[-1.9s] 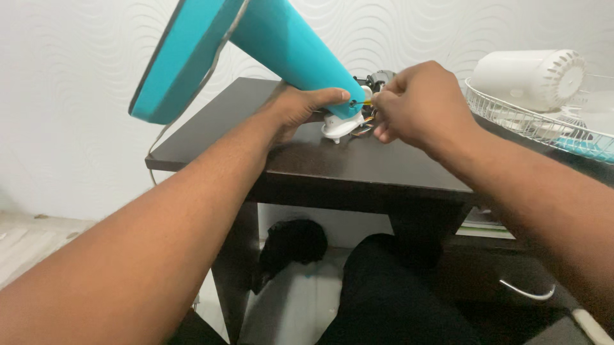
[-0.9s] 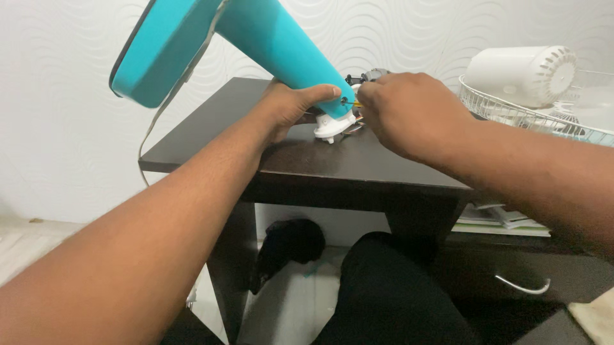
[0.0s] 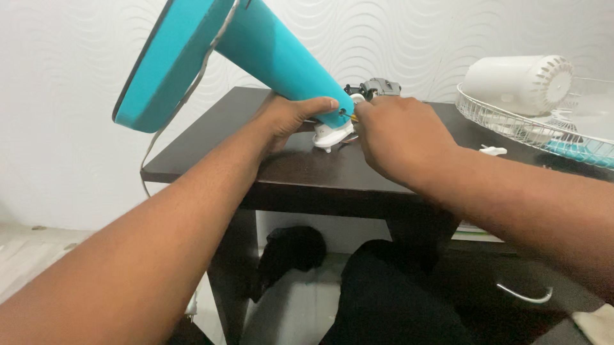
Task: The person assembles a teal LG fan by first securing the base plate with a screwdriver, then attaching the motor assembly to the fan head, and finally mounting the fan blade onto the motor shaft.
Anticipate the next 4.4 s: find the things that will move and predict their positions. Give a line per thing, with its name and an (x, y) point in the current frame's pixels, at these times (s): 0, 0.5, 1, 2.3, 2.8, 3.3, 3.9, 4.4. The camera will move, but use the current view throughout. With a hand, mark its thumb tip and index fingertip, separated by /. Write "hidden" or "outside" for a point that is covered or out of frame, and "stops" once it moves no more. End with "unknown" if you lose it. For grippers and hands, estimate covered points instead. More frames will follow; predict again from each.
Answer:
teal fan base with neck: (221, 43) (216, 38) (212, 41) (199, 65) (201, 68) (209, 66) (232, 72) (218, 64)
yellow screwdriver: (353, 118) (348, 120) (348, 113) (351, 99) (313, 103) (321, 101) (324, 105) (331, 101)
left hand: (332, 103)/(327, 93) (330, 105)/(330, 95) (330, 102)/(326, 94) (303, 80)/(298, 80) (293, 78)/(289, 84) (291, 81)/(286, 91) (296, 86)/(294, 99) (291, 80)/(293, 90)
right hand: (363, 129)/(365, 124) (353, 120)/(353, 133) (353, 119)/(356, 126) (331, 102)/(355, 103) (294, 119)/(325, 90) (302, 125)/(316, 100) (306, 120)/(322, 112) (313, 122)/(330, 101)

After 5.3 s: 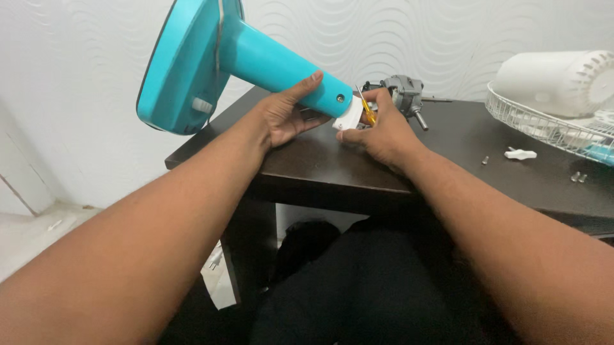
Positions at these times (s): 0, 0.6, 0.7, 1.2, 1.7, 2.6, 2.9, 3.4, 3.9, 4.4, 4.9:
teal fan base with neck: (225, 56) (220, 51) (223, 56) (220, 55) (224, 54) (219, 60) (216, 57) (213, 57) (211, 55) (211, 48) (214, 50)
yellow screwdriver: (367, 109) (360, 104) (366, 109) (360, 112) (355, 113) (345, 111) (340, 113) (337, 108) (339, 107) stops
left hand: (317, 79)/(318, 86) (317, 82)/(315, 81) (317, 84)/(313, 82) (315, 87)/(309, 81) (319, 91)/(312, 82) (324, 93)/(318, 81) (324, 94)/(320, 84) (320, 92)/(319, 84) stops
right hand: (340, 139)/(364, 103) (360, 110)/(364, 108) (358, 111)/(362, 103) (350, 119)/(350, 105) (349, 120)/(347, 105) (346, 119)/(349, 116) (346, 117)/(344, 122) (345, 110)/(348, 107) (348, 126)/(349, 116) (335, 104)/(334, 108) (354, 115)/(353, 112)

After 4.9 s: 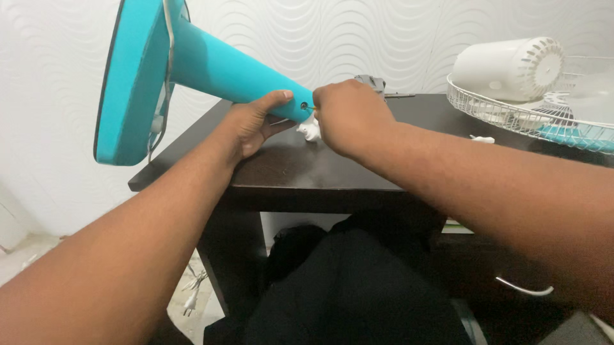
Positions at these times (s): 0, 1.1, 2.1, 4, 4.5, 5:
teal fan base with neck: (175, 62) (170, 71) (196, 75) (204, 70) (205, 73) (218, 75)
left hand: (290, 94)/(288, 87) (286, 95)/(284, 91) (284, 93)/(288, 100) (128, 38)/(119, 22) unknown
right hand: (324, 117)/(323, 114) (315, 115)/(322, 125) (296, 134)/(314, 105) (303, 133)/(326, 98) (305, 133)/(323, 101) (304, 137)/(318, 103)

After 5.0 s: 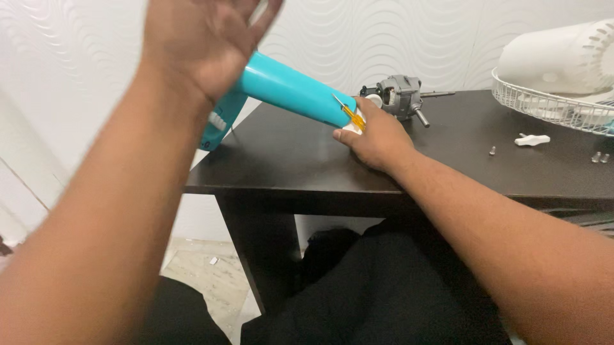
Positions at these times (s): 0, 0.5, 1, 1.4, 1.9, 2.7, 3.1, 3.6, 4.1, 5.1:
teal fan base with neck: (254, 77) (231, 86) (231, 90) (226, 94) (219, 100) (207, 121) (205, 121) (204, 124) (210, 98) (312, 69)
yellow screwdriver: (352, 115) (354, 111) (351, 113) (351, 113) (357, 109) (355, 114) (356, 107) (364, 108) (421, 96) (465, 114)
metal fan motor: (397, 97) (397, 97) (397, 97) (397, 97) (397, 97) (397, 97) (397, 97) (397, 97) (396, 94) (403, 116)
left hand: (249, 10)/outside (296, 102)/(304, 100) (301, 106)/(296, 104) (298, 107)/(294, 107) (290, 106)/(287, 113) (276, 102)/(281, 107) (273, 101)/(278, 106) (261, 90)/(271, 104) (283, 91)/(281, 98) (334, 106)/(321, 124)
right hand: (337, 136)/(352, 101) (332, 132)/(356, 108) (330, 131)/(352, 112) (329, 134)/(354, 113) (334, 129)/(351, 117) (344, 114)/(349, 130) (353, 110)/(354, 120) (354, 108)/(367, 119) (410, 100)/(421, 115) (424, 124)/(433, 134)

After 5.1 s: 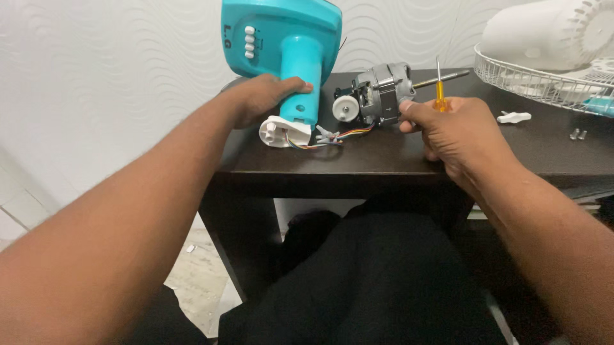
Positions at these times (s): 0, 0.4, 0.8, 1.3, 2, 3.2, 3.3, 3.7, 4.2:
yellow screwdriver: (440, 92) (442, 99) (448, 96) (440, 104) (419, 92) (413, 132) stops
metal fan motor: (381, 95) (382, 101) (384, 83) (369, 76) (361, 78) (354, 76) (354, 76) (354, 74) (371, 81)
left hand: (312, 87)/(299, 107) (383, 102)/(350, 44) (388, 127)/(361, 43) (378, 112)/(354, 46) (372, 126)/(343, 60) (375, 112)/(335, 70) (375, 112)/(335, 71) (379, 99)/(339, 77) (380, 123)/(355, 58)
right hand: (401, 105)/(411, 114) (407, 111)/(414, 126) (403, 107)/(409, 118) (388, 123)/(399, 120) (429, 105)/(426, 117) (572, 55)/(577, 46) (575, 47)/(581, 38) unknown

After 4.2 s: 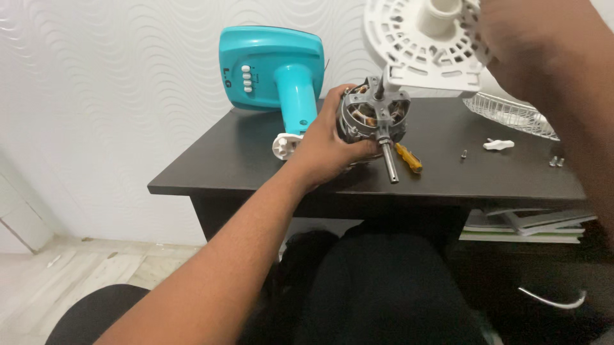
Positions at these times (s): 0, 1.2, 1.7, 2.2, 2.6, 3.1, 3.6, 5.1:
metal fan motor: (373, 113) (382, 132) (384, 135) (380, 136) (379, 136) (378, 138) (377, 137) (369, 122)
white slotted motor cover plate: hidden (384, 127) (387, 130) (381, 133) (382, 133) (380, 135) (378, 133) (371, 117)
left hand: (381, 150)/(357, 88) (382, 156)/(367, 95) (389, 162)/(374, 92) (383, 131)/(381, 104) (380, 129)/(379, 103) (377, 130)/(377, 104) (383, 139)/(381, 106) (370, 144)/(371, 109)

